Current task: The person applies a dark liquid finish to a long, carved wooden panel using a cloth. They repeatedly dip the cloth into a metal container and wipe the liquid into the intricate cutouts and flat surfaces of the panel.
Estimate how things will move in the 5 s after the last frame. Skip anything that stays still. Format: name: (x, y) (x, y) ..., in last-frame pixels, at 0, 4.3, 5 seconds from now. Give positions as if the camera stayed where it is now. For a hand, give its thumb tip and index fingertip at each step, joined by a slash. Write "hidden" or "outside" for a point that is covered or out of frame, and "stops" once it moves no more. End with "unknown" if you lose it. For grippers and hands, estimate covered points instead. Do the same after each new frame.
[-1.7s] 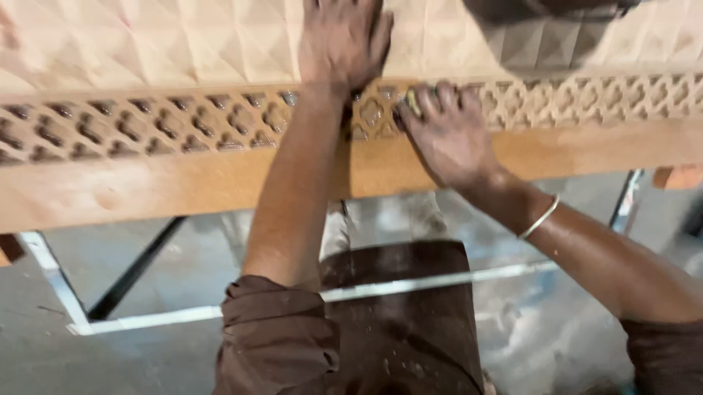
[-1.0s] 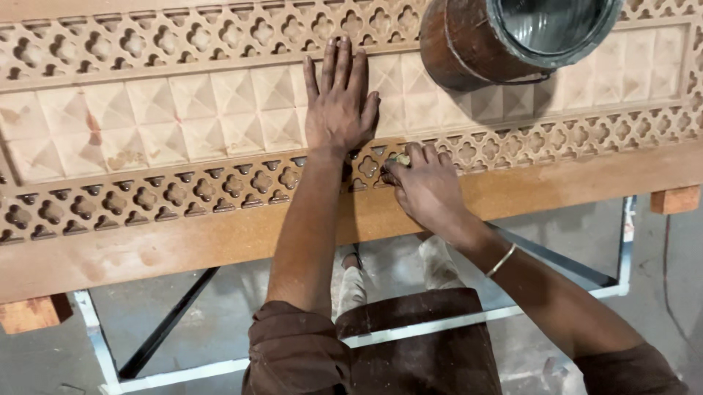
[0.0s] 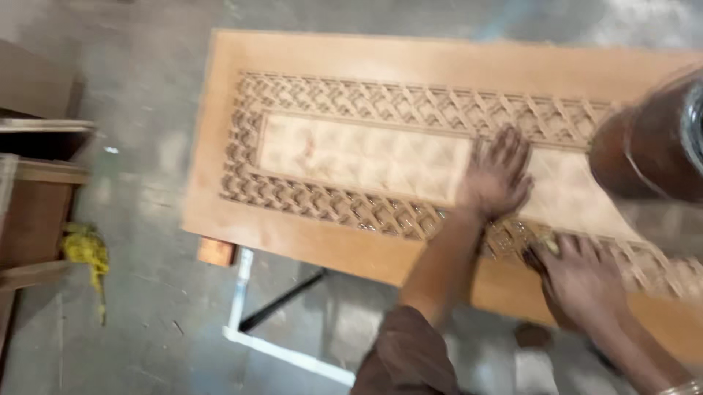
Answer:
striped wadded cloth: (540, 251) (554, 263) (553, 265)
left hand: (530, 177)/(526, 134) (516, 171)/(500, 162) (511, 171)/(493, 161)
right hand: (542, 270)/(535, 238) (559, 290)/(557, 262) (566, 271)/(575, 259)

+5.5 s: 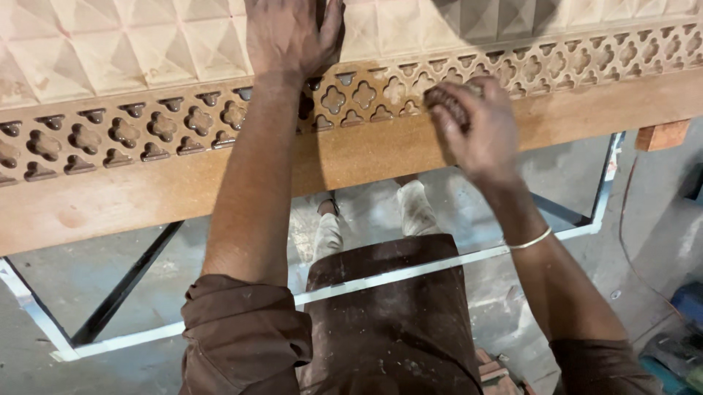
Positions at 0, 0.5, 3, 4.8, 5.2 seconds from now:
striped wadded cloth: (445, 103) (427, 111) (435, 95) (419, 61) (395, 77)
right hand: (427, 117)/(435, 85) (438, 128)/(421, 99) (416, 96)/(421, 80) (408, 84)/(409, 60) (413, 102)/(399, 87)

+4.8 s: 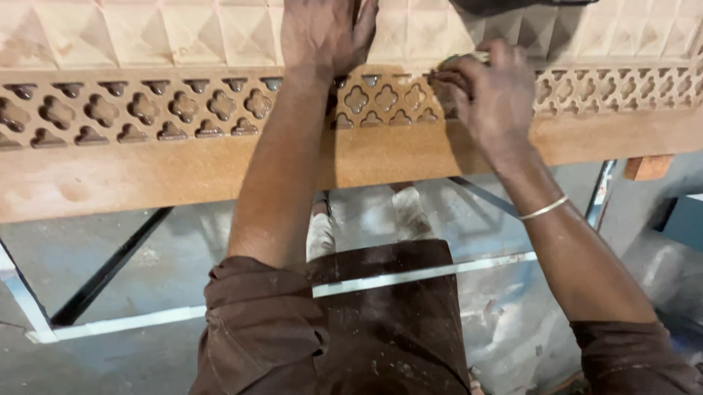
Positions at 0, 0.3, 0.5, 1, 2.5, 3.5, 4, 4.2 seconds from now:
striped wadded cloth: (451, 75) (425, 88) (447, 72) (423, 91) (405, 98) (350, 96) (325, 116) (314, 124)
left hand: (370, 8)/outside (364, 10)/outside (371, 5)/outside (371, 6)/outside (369, 12)/outside (351, 4)/outside outside outside/(348, 1)
right hand: (438, 95)/(442, 73) (440, 112)/(428, 97) (447, 96)/(440, 81) (417, 104)/(418, 81) (412, 114)/(409, 87) (361, 119)/(351, 99) (305, 129)/(285, 95) (341, 147)/(334, 122)

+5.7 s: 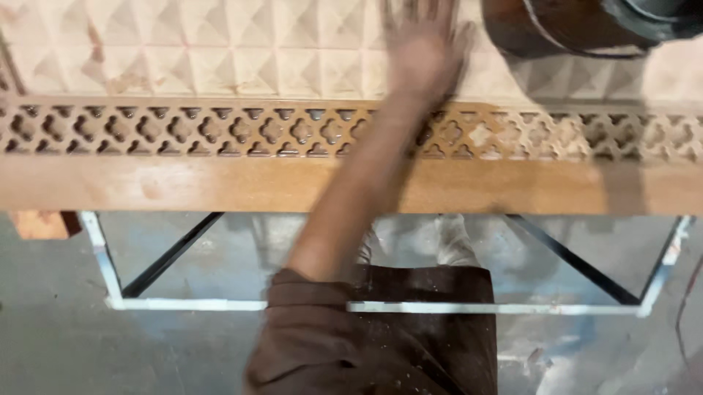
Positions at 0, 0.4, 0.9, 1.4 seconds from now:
right hand: (580, 60)/(579, 35) outside outside outside

